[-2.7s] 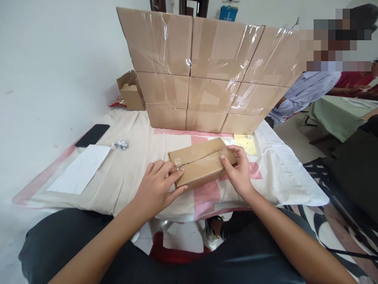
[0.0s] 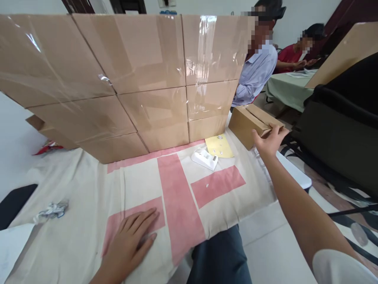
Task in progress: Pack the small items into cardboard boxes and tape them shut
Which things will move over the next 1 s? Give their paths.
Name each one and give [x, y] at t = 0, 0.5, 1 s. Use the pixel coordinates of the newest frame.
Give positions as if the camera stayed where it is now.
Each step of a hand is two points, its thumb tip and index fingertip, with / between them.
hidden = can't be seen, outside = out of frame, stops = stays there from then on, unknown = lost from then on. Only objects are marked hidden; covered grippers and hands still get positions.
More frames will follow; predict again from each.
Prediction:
left hand: [151, 234]/[158, 215] [133, 248]/[141, 238] outside
right hand: [252, 132]/[267, 124] [233, 146]/[242, 133] [57, 160]/[58, 152]

